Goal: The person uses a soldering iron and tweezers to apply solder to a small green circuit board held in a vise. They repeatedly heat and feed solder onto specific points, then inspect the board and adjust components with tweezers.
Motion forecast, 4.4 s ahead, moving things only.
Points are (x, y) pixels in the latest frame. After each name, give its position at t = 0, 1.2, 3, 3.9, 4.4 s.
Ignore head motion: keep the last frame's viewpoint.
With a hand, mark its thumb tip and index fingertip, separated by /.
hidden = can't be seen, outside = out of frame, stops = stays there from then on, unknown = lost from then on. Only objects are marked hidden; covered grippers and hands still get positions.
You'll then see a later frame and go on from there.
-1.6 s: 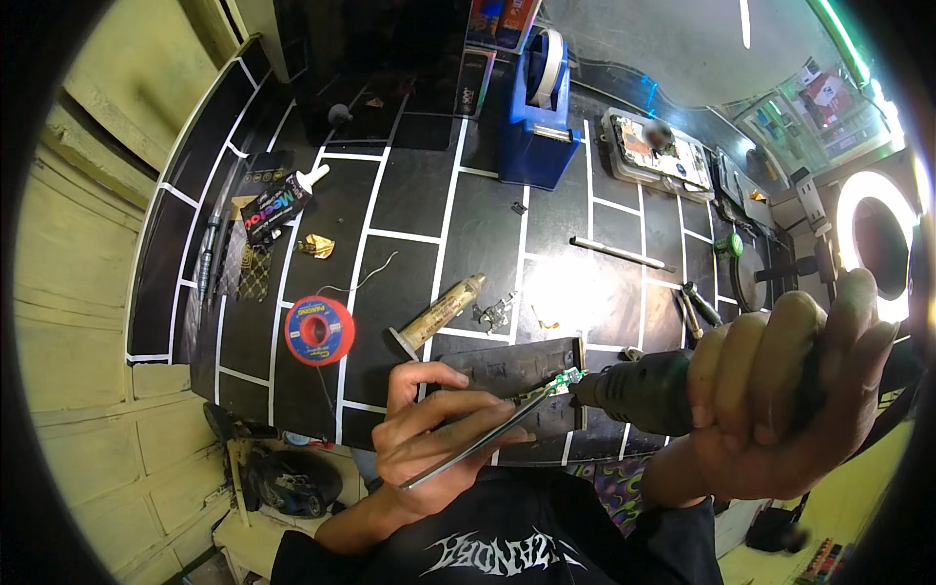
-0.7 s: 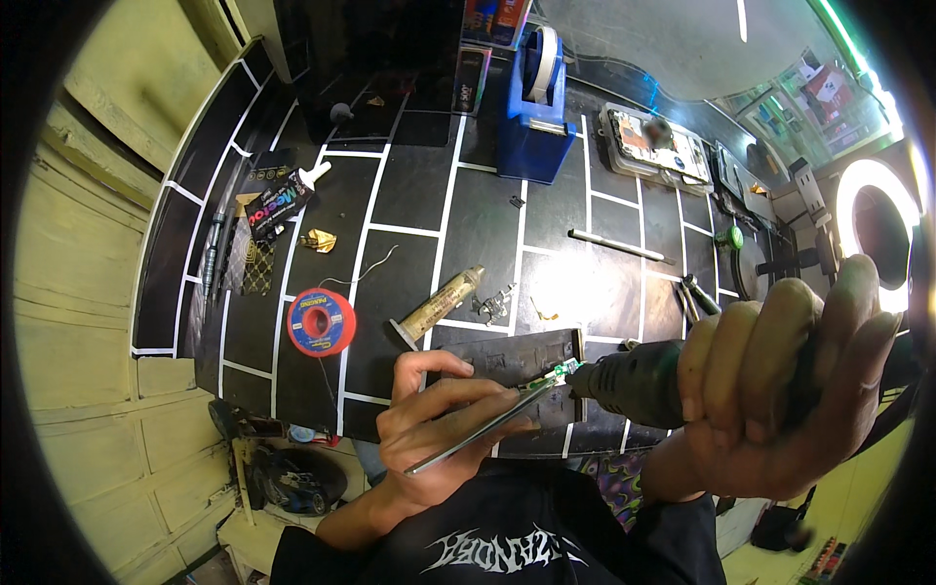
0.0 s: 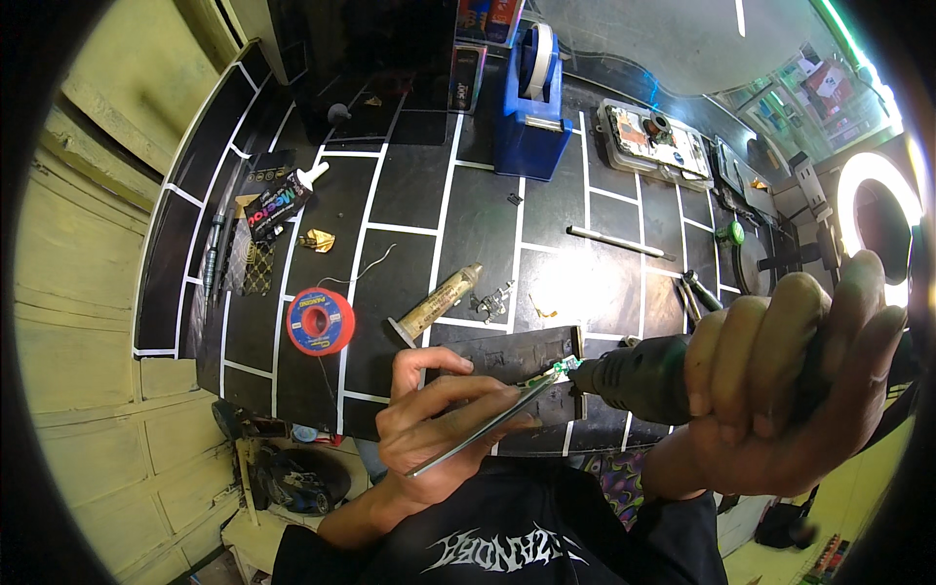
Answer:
black hot air gun: (701, 374) (742, 378) (753, 367) (761, 371) (761, 371)
metal tweezers: (484, 429) (511, 436) hidden (525, 431) (528, 432)
left hand: (524, 424)/(514, 393) (547, 430)/(541, 403) unknown
right hand: (903, 328)/(832, 282) (913, 335)/(860, 307) (914, 325)/(861, 322) unknown

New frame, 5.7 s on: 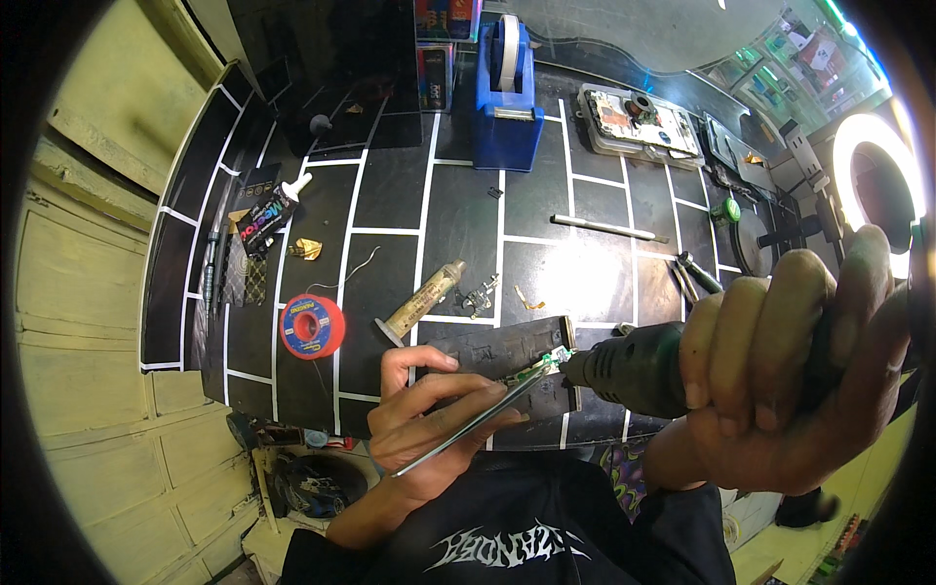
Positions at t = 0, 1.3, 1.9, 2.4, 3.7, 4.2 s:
black hot air gun: (696, 364) (741, 387) (781, 393) (767, 385) hidden hidden
metal tweezers: (474, 426) (482, 437) (497, 443) (494, 437) (491, 518) (489, 525)
left hand: (513, 414)/(504, 388) (520, 423)/(515, 400) (535, 427)/(534, 406) (531, 424)/(528, 402) (534, 501)/(527, 497) (535, 508)/(527, 505)

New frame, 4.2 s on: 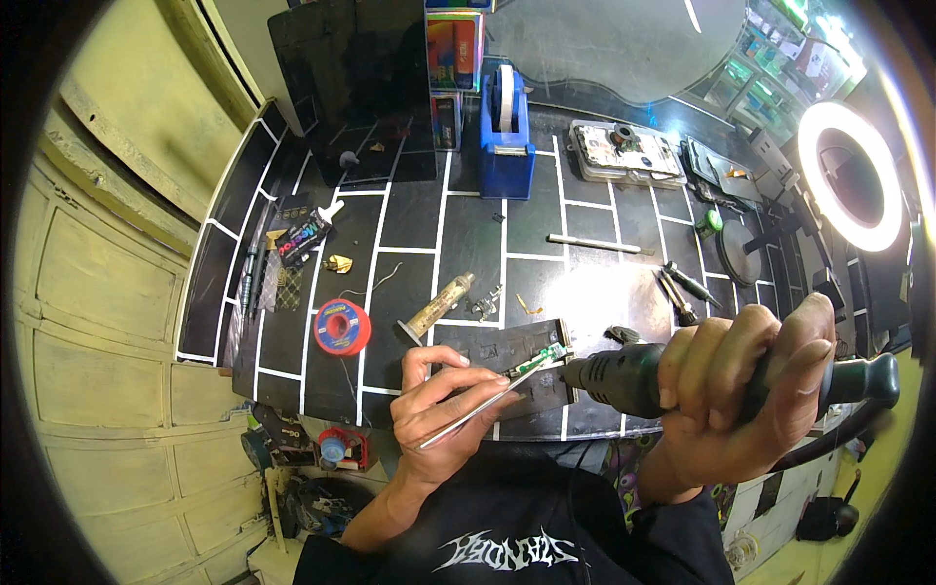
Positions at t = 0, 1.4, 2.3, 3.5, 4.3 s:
metal tweezers: (481, 407) (501, 508) (673, 580) (504, 417) (471, 364)
left hand: (515, 397)/(507, 385) (532, 494)/(528, 491) (692, 559)/(703, 558) (532, 411)/(529, 395) (499, 361)/(492, 337)

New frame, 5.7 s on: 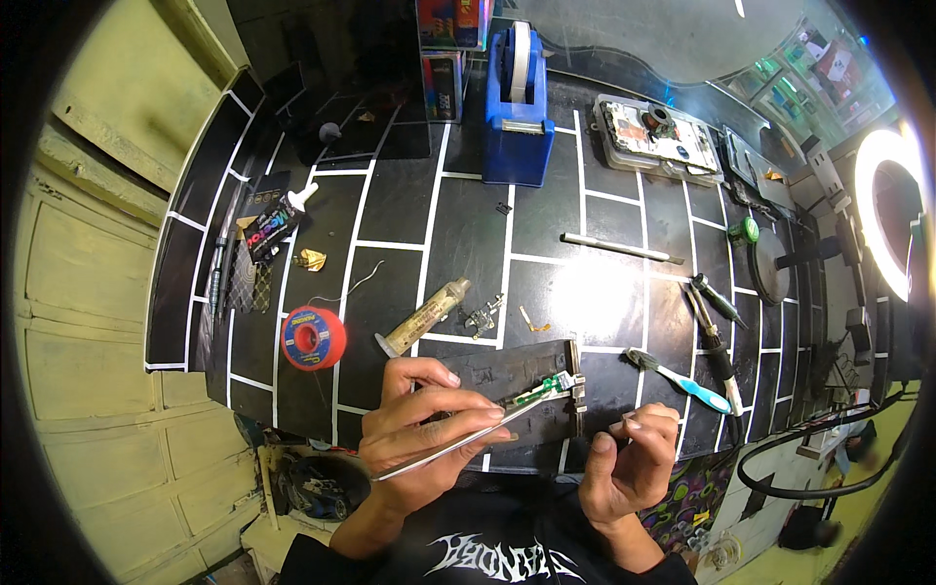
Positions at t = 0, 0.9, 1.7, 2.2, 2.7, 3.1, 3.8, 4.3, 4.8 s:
metal tweezers: (469, 437) (472, 431) (480, 409) (479, 403) (479, 406) (476, 409) (455, 404) (463, 396) (467, 403)
left hand: (510, 436)/(500, 413) (518, 428)/(502, 405) (518, 409)/(512, 380) (517, 404)/(511, 373) (521, 407)/(512, 379) (520, 413)/(506, 387) (502, 406)/(488, 381) (502, 403)/(490, 379) (509, 408)/(495, 381)
right hand: (591, 433)/(625, 426) (594, 436)/(627, 426) (612, 428)/(642, 418) (609, 422)/(639, 412) (620, 428)/(650, 415) (631, 434)/(662, 419) (635, 434)/(664, 421) unknown

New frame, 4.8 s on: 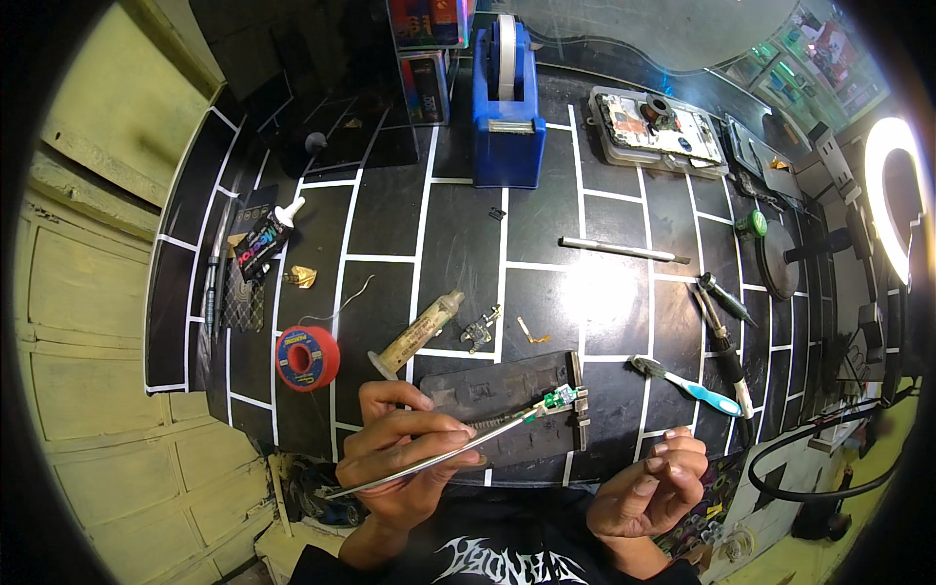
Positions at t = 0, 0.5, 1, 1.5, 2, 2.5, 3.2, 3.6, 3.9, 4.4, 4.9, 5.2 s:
metal tweezers: (439, 459) (444, 464) (439, 481) (417, 571) outside outside outside outside outside outside outside outside
left hand: (485, 463)/(468, 436) (495, 468)/(476, 443) (488, 480)/(469, 458) (469, 571)/(449, 564) outside outside outside outside outside outside outside outside
right hand: (636, 479)/(666, 466) (633, 480)/(663, 472) (638, 497)/(671, 488) (657, 571)/(687, 566) outside outside outside outside outside outside outside outside

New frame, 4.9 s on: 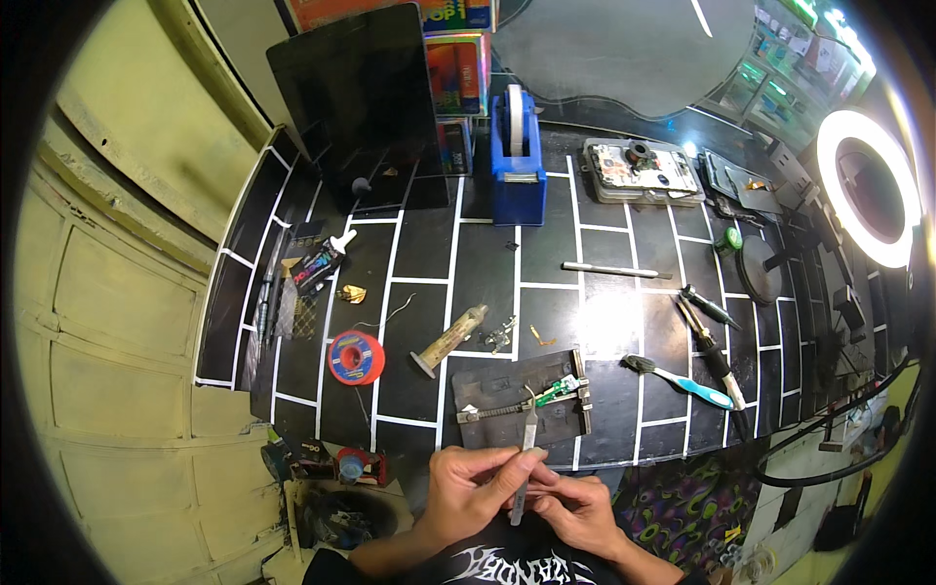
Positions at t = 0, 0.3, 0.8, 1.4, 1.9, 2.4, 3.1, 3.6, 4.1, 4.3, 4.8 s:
metal tweezers: (525, 458) (516, 462) (551, 484) (569, 492) (595, 491) (606, 478) (618, 467) (618, 468) (637, 463) (638, 472) (640, 474)
left hand: (532, 458)/(546, 456) (504, 470)/(540, 465) (538, 504)/(579, 498) (449, 480)/(442, 461) (463, 475)/(464, 457) (472, 461)/(468, 445) (520, 455)/(516, 418) (524, 450)/(517, 402) (501, 490)/(498, 481) (518, 468)/(518, 448) (535, 463)/(527, 437)
right hand: (525, 505)/(520, 487) (509, 551)/(543, 494) (561, 532)/(581, 517) (567, 500)/(579, 488) (590, 501)/(604, 485) (603, 489)/(616, 472) (619, 480)/(629, 464) (618, 481)/(628, 465) (641, 477)/(647, 460) (644, 483)/(651, 466) (644, 486)/(650, 468)

